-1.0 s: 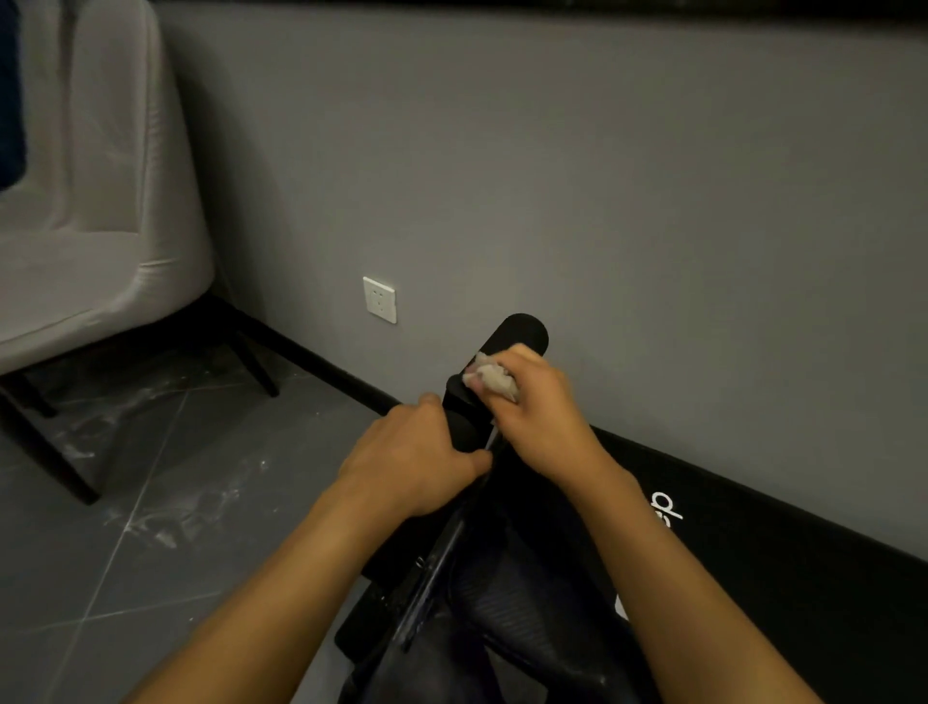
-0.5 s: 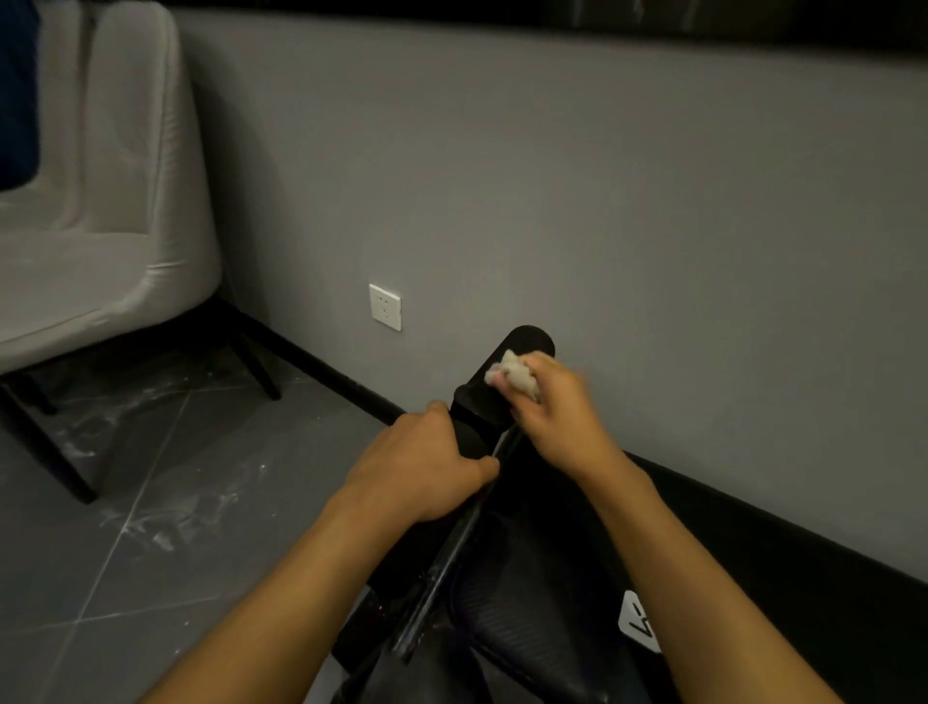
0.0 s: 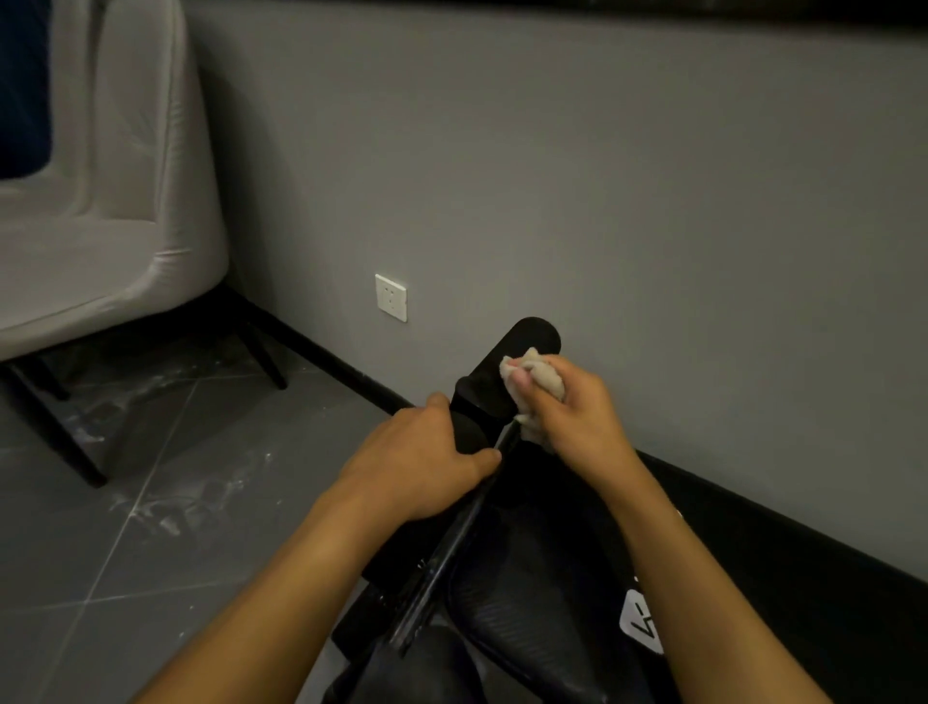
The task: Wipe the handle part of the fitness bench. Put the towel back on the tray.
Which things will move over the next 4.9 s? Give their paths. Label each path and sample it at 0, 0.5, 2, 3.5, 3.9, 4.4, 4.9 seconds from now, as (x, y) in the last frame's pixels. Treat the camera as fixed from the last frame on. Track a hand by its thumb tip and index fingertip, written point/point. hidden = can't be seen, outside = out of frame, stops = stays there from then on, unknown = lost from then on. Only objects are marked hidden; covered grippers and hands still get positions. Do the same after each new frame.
small grey-beige towel: (535, 383) (515, 370) hidden hidden hidden hidden hidden
left hand: (500, 452)/(459, 424) (494, 403)/(475, 392) unknown
right hand: (513, 371)/(503, 367) (516, 358)/(513, 326) unknown

